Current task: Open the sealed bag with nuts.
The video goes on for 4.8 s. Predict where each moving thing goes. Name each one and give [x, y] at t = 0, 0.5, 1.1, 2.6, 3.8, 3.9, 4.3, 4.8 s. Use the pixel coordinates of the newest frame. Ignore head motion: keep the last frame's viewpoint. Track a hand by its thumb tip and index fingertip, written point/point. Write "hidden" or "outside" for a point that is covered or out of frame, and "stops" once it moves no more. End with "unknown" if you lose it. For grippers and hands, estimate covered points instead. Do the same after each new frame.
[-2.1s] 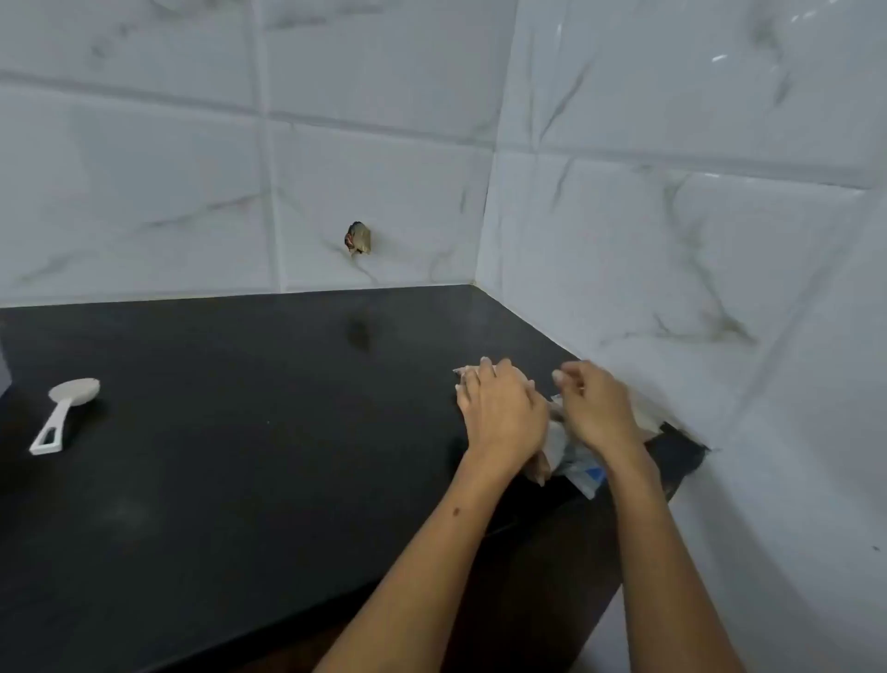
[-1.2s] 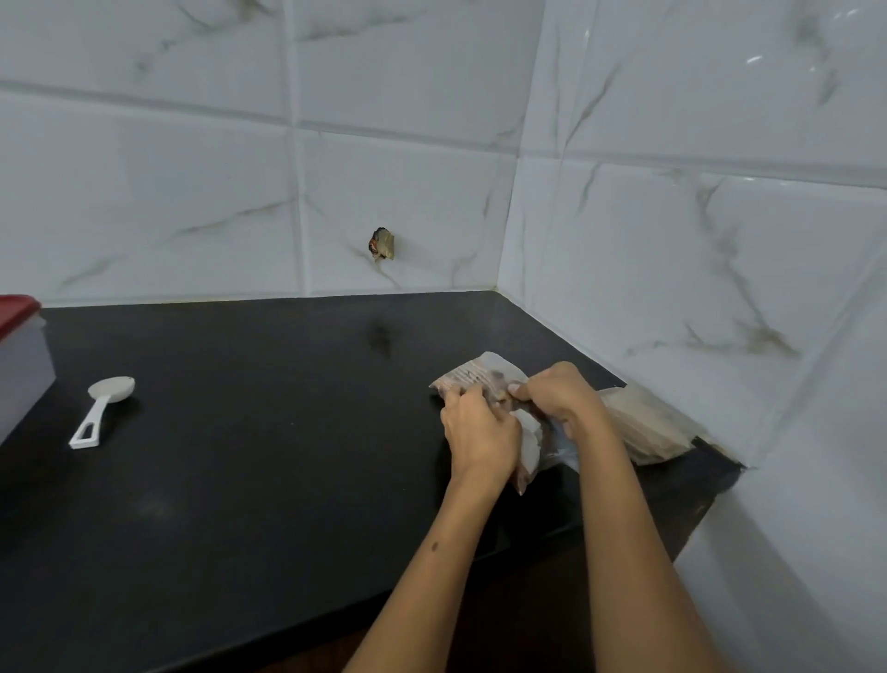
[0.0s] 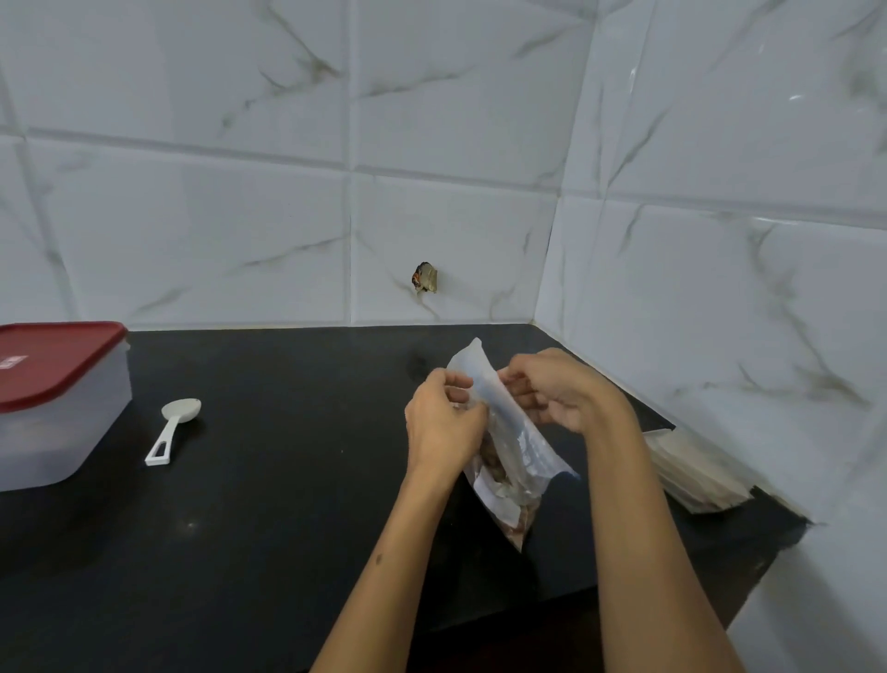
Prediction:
clear zip bag of nuts with blue seal: [507, 447] [500, 441] [493, 440] [493, 424] [488, 430] stops
left hand: [479, 400]/[472, 386] [487, 372]/[481, 378] [494, 334]/[500, 351] [437, 327]/[449, 295] [430, 335]/[450, 339] [438, 347]/[456, 350] [450, 342]/[470, 349] [457, 336]/[425, 398]
right hand: [506, 378]/[491, 388] [492, 375]/[493, 371] [496, 334]/[488, 344] [530, 319]/[501, 313] [484, 321]/[483, 332] [486, 326]/[488, 334] [495, 341]/[489, 356] [504, 309]/[526, 346]

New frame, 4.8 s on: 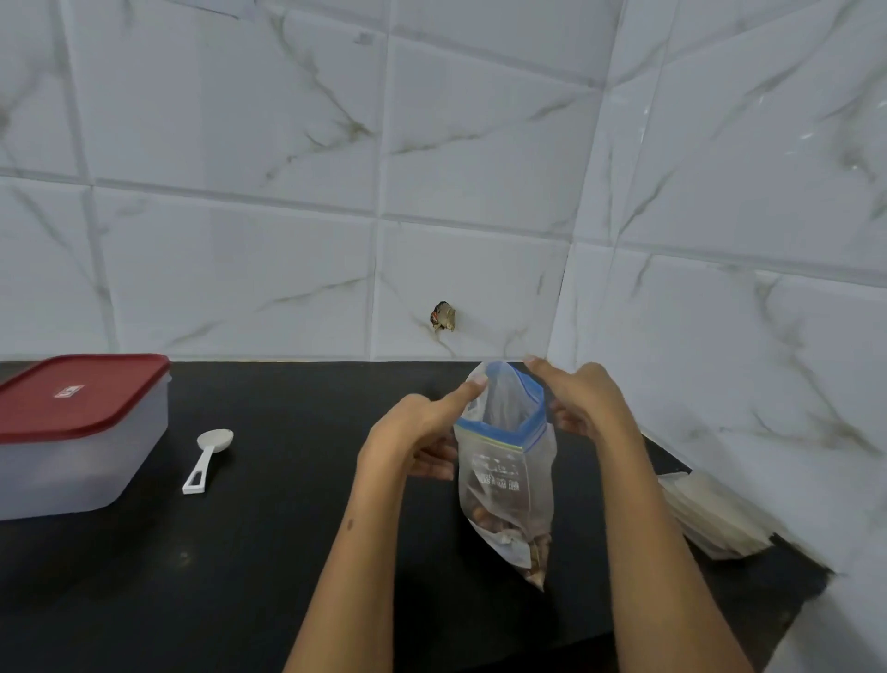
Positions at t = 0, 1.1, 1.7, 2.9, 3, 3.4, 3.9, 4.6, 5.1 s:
clear zip bag of nuts with blue seal: [506, 469] [509, 474] [520, 478] [509, 484] [509, 486] [511, 484] [509, 480] [513, 486] [516, 483]
left hand: [483, 378]/[452, 436] [508, 467]/[506, 447] [469, 473]/[481, 475] [472, 412]/[490, 417] [474, 414]/[491, 417] [488, 387]/[443, 428] [481, 455]/[488, 437] [504, 415]/[461, 465] [493, 490]/[497, 483]
right hand: [526, 353]/[545, 387] [550, 436]/[533, 423] [570, 492]/[547, 456] [508, 405]/[505, 422] [511, 408]/[510, 423] [534, 377]/[557, 410] [547, 439]/[537, 441] [548, 430]/[549, 485] [544, 485]/[535, 482]

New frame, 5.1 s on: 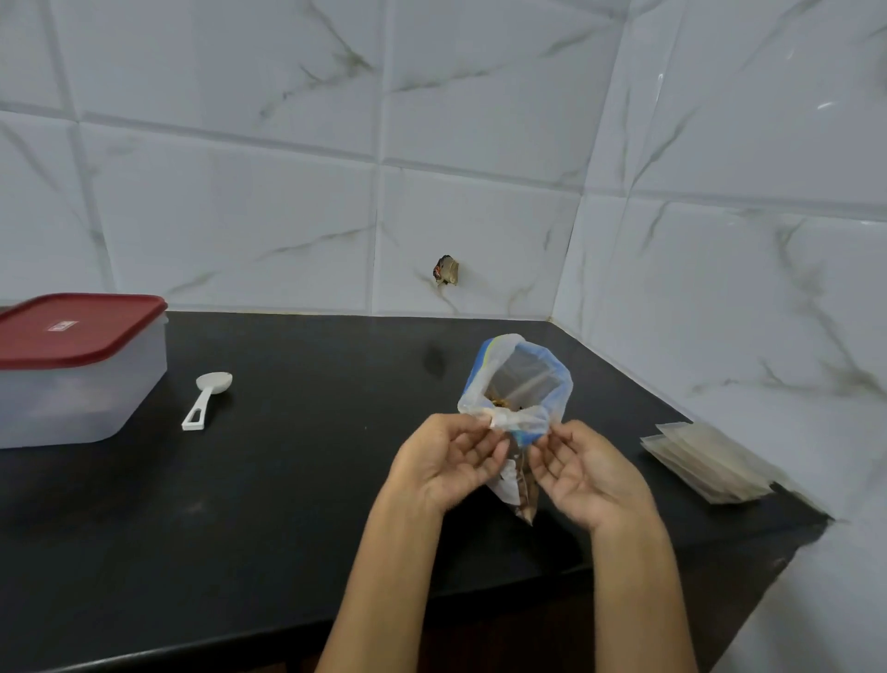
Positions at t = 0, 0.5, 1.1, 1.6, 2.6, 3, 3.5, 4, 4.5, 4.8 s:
clear zip bag of nuts with blue seal: [516, 422] [516, 426] [506, 432] [510, 437] [516, 434] [511, 431] [506, 437] [509, 435] stops
left hand: [491, 428]/[496, 421] [516, 364]/[476, 346] [465, 371]/[475, 371] [485, 340]/[451, 389] [489, 380]/[440, 387] [488, 355]/[487, 378] [462, 380]/[473, 385] [497, 404]/[469, 424] [497, 431]/[502, 424] [493, 357]/[440, 400]
right hand: [544, 426]/[535, 423] [530, 343]/[549, 320] [519, 367]/[506, 367] [557, 331]/[574, 387] [606, 383]/[611, 393] [529, 353]/[527, 369] [514, 364]/[520, 378] [534, 413]/[549, 421] [549, 435]/[542, 426] [588, 371]/[591, 415]

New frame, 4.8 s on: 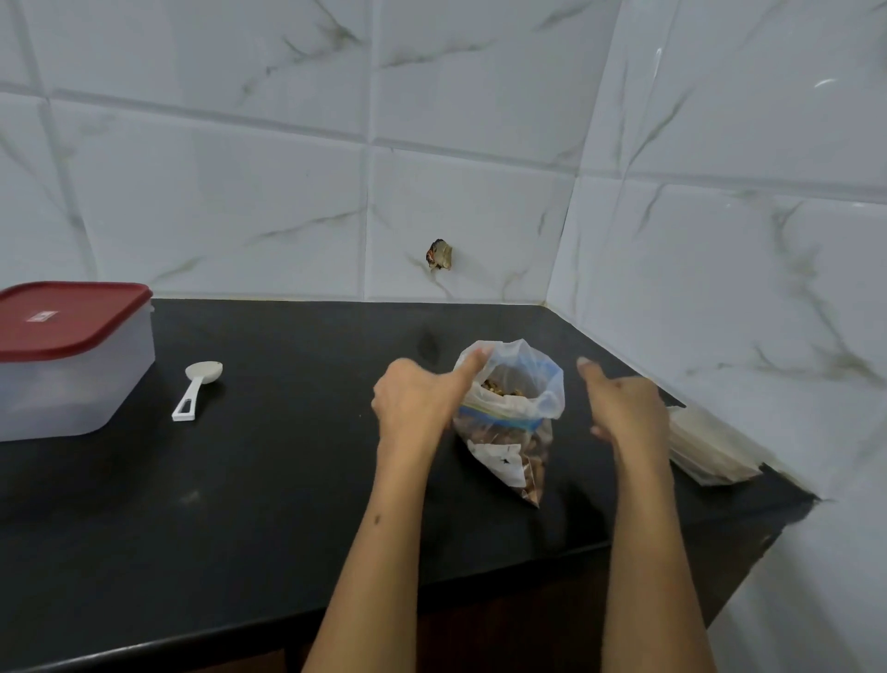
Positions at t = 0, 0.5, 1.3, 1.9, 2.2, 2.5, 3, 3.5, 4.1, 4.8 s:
clear zip bag of nuts with blue seal: [510, 419] [508, 411] [506, 418] [499, 424] [494, 426] [497, 422] [502, 406] [508, 413] [506, 413] [493, 440]
left hand: [488, 345]/[434, 388] [477, 388]/[475, 398] [485, 334]/[463, 361] [484, 350]/[473, 360] [459, 354]/[462, 363] [463, 338]/[444, 361] [499, 404]/[475, 426] [482, 452]/[489, 433] [491, 346]/[457, 353] [460, 353]/[441, 379]
right hand: [583, 357]/[585, 401] [538, 384]/[538, 390] [509, 337]/[514, 360] [495, 353]/[488, 364] [492, 369]/[483, 374] [498, 336]/[522, 358] [517, 405]/[533, 408] [561, 443]/[544, 426] [489, 351]/[500, 360] [501, 357]/[516, 372]

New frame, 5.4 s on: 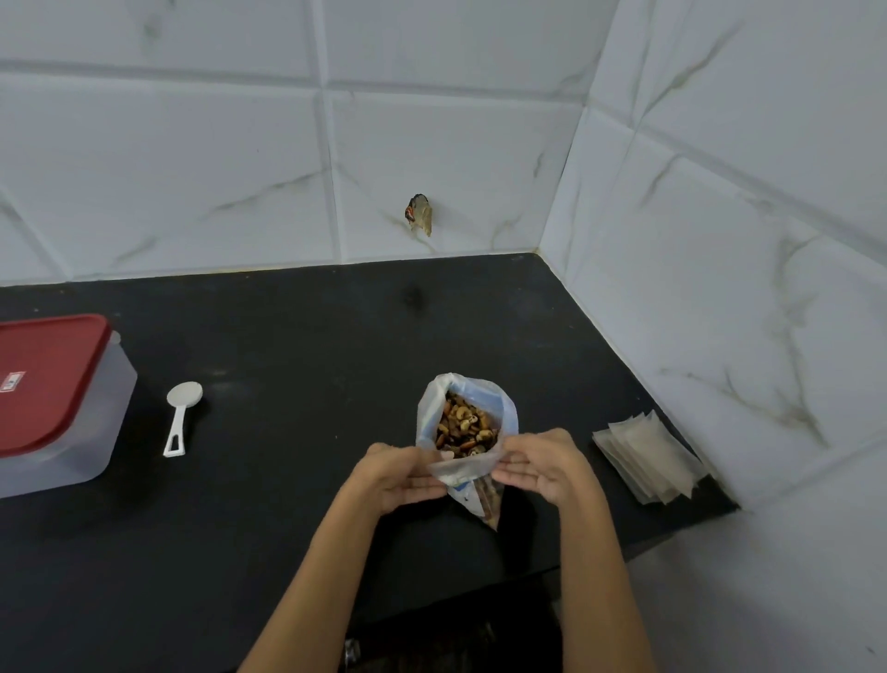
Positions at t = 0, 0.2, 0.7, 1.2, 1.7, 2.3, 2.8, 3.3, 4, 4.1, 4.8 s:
left hand: [452, 460]/[438, 465] [453, 460]/[452, 456] [431, 472]/[444, 447] [437, 381]/[404, 381] [430, 368]/[435, 385] [443, 437]/[418, 446] [415, 461]/[432, 444] [427, 392]/[396, 387] [419, 378]/[417, 394] [421, 377]/[405, 390] [443, 465]/[438, 456]
right hand: [494, 454]/[496, 453] [504, 459]/[499, 445] [504, 464]/[496, 458] [474, 381]/[491, 371] [458, 364]/[457, 397] [495, 423]/[502, 434] [502, 447]/[484, 441] [478, 394]/[494, 380] [452, 381]/[449, 389] [449, 376]/[466, 377] [488, 471]/[485, 464]

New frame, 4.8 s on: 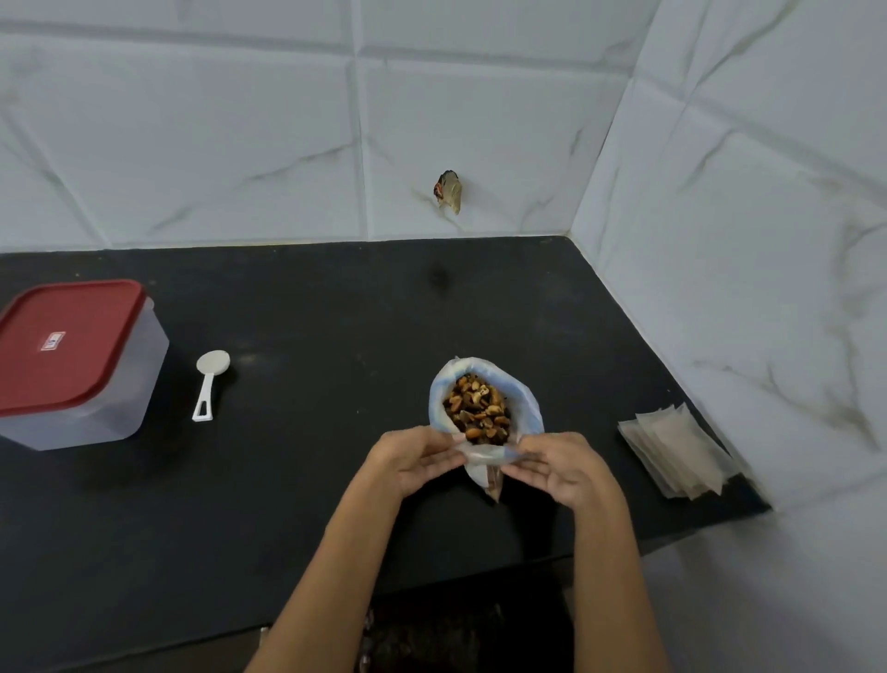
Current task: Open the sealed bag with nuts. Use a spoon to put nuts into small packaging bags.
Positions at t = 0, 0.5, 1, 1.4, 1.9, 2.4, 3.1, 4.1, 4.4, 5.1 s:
white plastic measuring spoon: [209, 380] [209, 380] [209, 380] [209, 380] [209, 380] [209, 380] [213, 375] [255, 378] [359, 406] [407, 440]
left hand: [464, 446]/[459, 437] [446, 419]/[422, 418] [445, 374]/[451, 388] [448, 363]/[432, 365] [453, 342]/[449, 372] [451, 341]/[429, 343] [194, 369]/[198, 375] [191, 342]/[226, 380] [312, 366]/[346, 415] [378, 398]/[397, 446]
right hand: [509, 454]/[506, 447] [513, 416]/[545, 424] [526, 381]/[515, 399] [525, 370]/[518, 385] [484, 349]/[484, 372] [488, 341]/[484, 362] [304, 358]/[296, 360] [242, 389]/[235, 377] [343, 415]/[340, 403] [403, 451]/[403, 439]

